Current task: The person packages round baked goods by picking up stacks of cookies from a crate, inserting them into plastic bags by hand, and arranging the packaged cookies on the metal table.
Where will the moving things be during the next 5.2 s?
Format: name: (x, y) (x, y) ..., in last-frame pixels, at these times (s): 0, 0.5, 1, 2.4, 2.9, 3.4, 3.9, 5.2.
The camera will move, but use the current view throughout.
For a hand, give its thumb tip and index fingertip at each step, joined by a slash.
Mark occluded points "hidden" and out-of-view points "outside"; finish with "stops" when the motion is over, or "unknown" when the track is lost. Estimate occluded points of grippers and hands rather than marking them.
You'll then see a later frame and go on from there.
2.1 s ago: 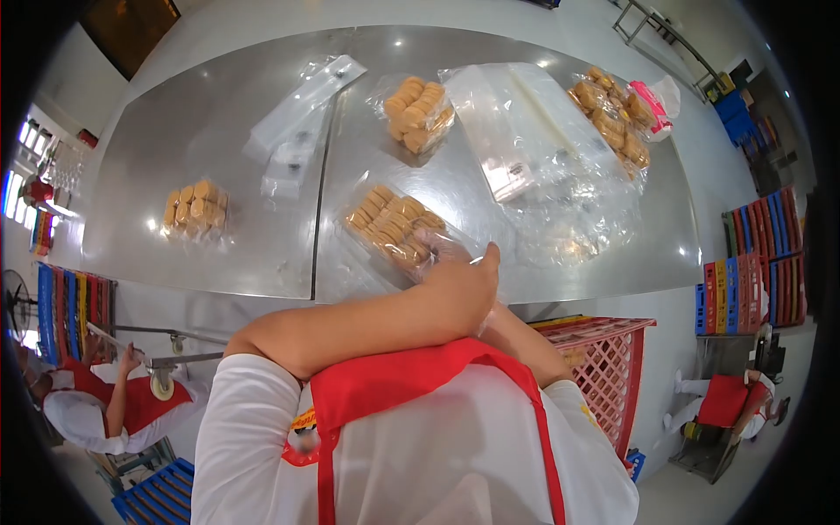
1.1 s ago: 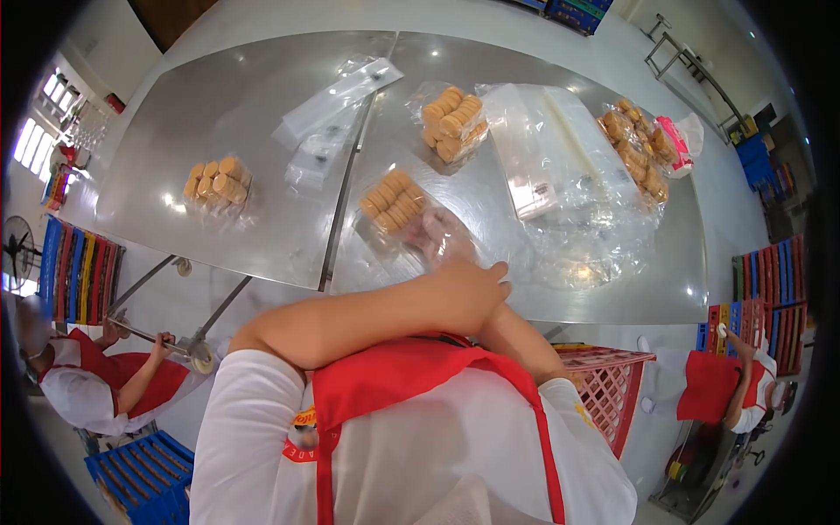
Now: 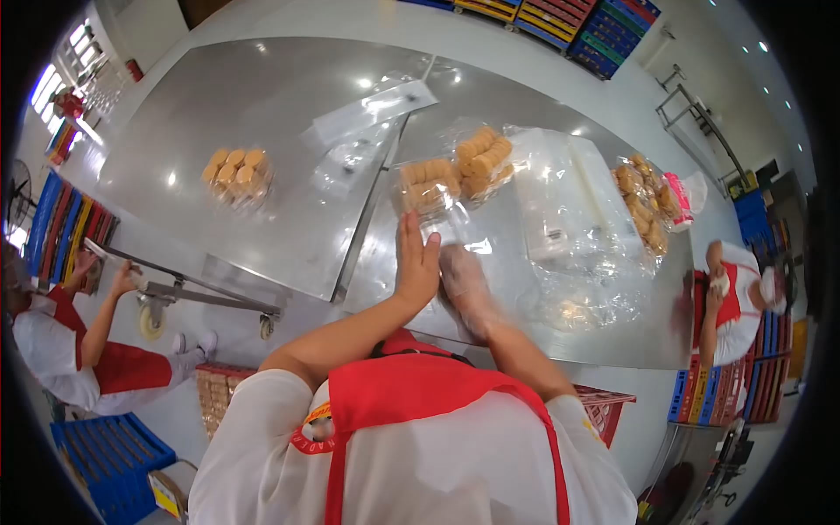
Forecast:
small clear pack of round cookies: (255, 175) (255, 175) (248, 175) (458, 292) (447, 286) (453, 272) (477, 260) (496, 322)
left hand: (437, 238)/(410, 213) (344, 217)/(314, 184) (253, 195)/(226, 180) (456, 238)/(454, 226) (442, 246)/(445, 250) (460, 259)/(455, 233) (483, 305)/(476, 223) (497, 314)/(509, 291)
right hand: (441, 262)/(436, 253) (513, 290)/(507, 285) (516, 272)/(510, 268) (496, 256)/(481, 259) (484, 271)/(486, 277) (491, 267)/(496, 273) (528, 260)/(525, 262) (566, 340)/(555, 335)

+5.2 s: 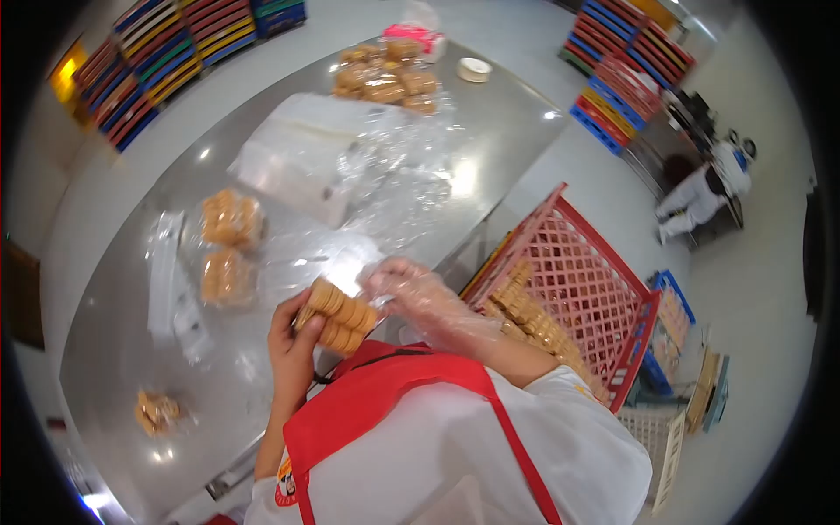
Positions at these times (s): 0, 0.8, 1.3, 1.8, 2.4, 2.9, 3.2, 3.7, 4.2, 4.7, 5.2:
small clear pack of round cookies: (339, 316) (384, 330) (393, 335) (394, 336) (371, 302) (357, 300) (368, 307) (377, 323) (371, 320) (363, 308) (354, 306)
left hand: (320, 320)/(310, 294) (355, 327)/(347, 312) (372, 318)/(363, 313) (373, 322)/(361, 322) (334, 303)/(326, 302) (328, 298)/(327, 297) (337, 298)/(333, 298) (343, 309)/(350, 299) (342, 306)/(340, 296) (335, 303)/(326, 311) (324, 287)/(325, 288)
right hand: (374, 278)/(368, 281) (416, 305)/(419, 312) (424, 309)/(419, 316) (422, 319)/(416, 322) (384, 286)/(381, 278) (371, 289)/(374, 284) (376, 286)/(375, 282) (379, 298)/(380, 292) (367, 291)/(361, 291) (367, 286)/(365, 289) (360, 268)/(354, 268)

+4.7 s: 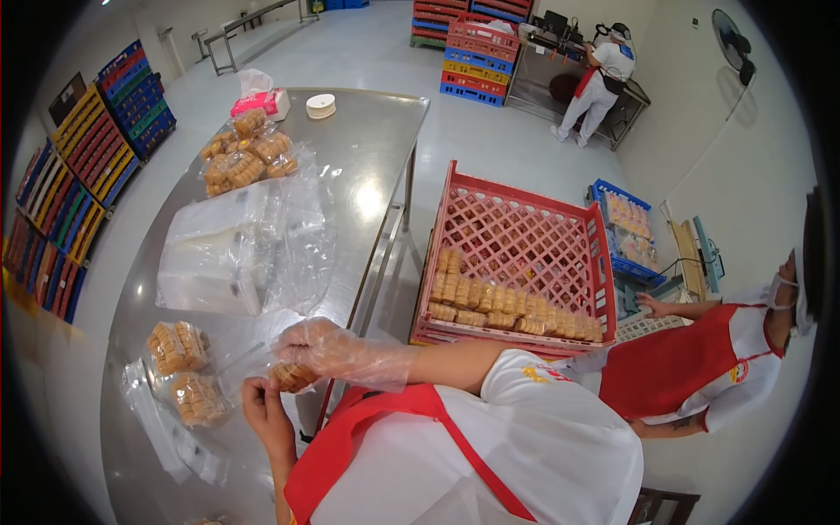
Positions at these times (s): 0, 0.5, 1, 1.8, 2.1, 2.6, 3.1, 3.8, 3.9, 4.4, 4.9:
small clear pack of round cookies: (293, 374) (272, 378) (231, 392) (224, 398) (199, 395) (179, 408) (216, 393) (288, 130) (265, 127) (246, 143) (246, 143)
left hand: (272, 380)/(271, 389) (252, 372)/(255, 372) (231, 416)/(231, 384) (265, 459)/(235, 408) (263, 413)/(210, 369) (219, 413)/(180, 386) (247, 421)/(221, 382) (262, 412)/(259, 410) (260, 412)/(259, 411) (258, 410)/(254, 408) (190, 515)/outside
right hand: (284, 355)/(286, 358) (262, 345)/(262, 346) (217, 311)/(220, 319) (189, 321)/(207, 339) (204, 306)/(199, 305) (226, 389)/(171, 380) (241, 368)/(226, 353) (319, 124)/(321, 126) (295, 122)/(295, 122) (290, 127)/(292, 131) (280, 311)/(286, 312)

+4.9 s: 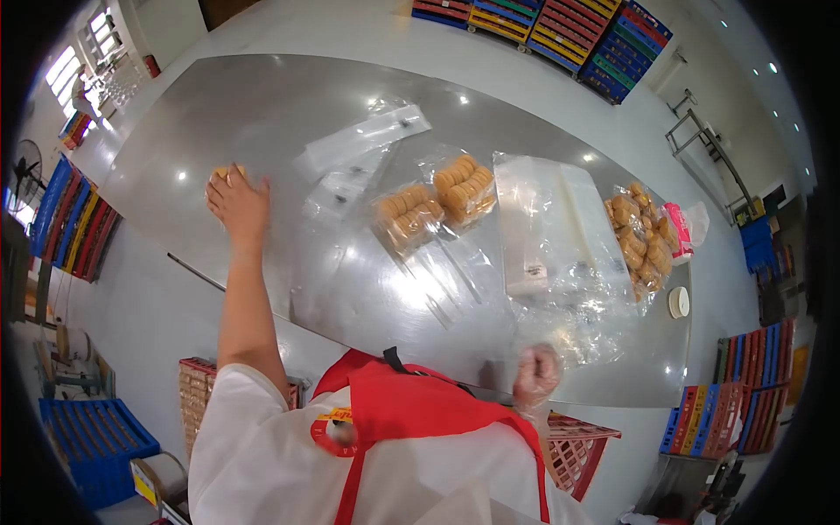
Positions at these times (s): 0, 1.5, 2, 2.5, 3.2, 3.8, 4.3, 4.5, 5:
small clear pack of round cookies: (234, 177) (531, 355) (513, 365) (478, 356) (532, 374) (531, 359) (563, 387) (569, 403) (564, 429)
left hand: (260, 184)/(238, 167) (529, 370)/(549, 322) (526, 362)/(536, 340) (536, 295)/(548, 313) (589, 311)/(596, 330) (577, 297)/(585, 312) (557, 402)/(601, 358) (544, 447)/(619, 382) (533, 472)/(622, 416)
right hand: (532, 350)/(530, 357) (557, 395)/(570, 369) (553, 390)/(562, 362) (528, 383)/(525, 373) (556, 412)/(551, 402) (559, 419)/(554, 408) (614, 396)/(584, 356) (617, 400)/(590, 361) (617, 414)/(588, 382)

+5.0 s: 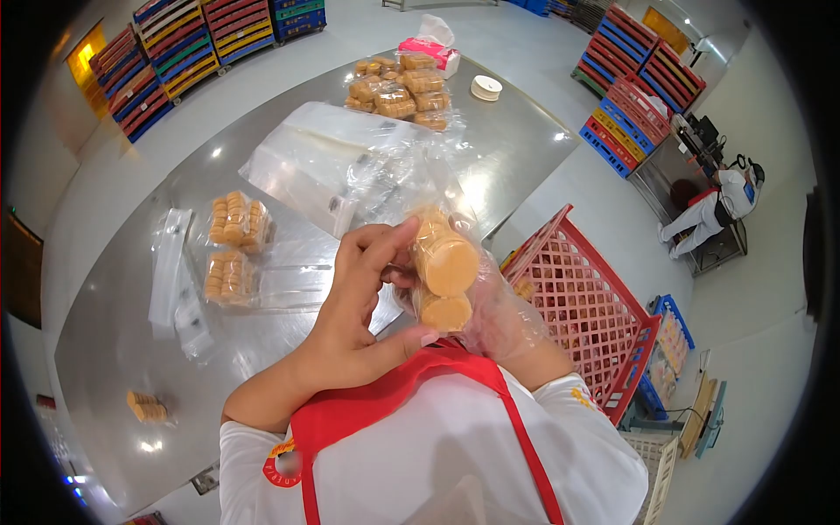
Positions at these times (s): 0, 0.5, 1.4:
small clear pack of round cookies: (444, 272) (438, 260) (432, 249)
left hand: (427, 336)/(411, 219) (427, 327)/(401, 212) (355, 304)/(356, 296)
right hand: (456, 214)/(396, 227) (454, 209)/(396, 219) (444, 251)/(431, 229)

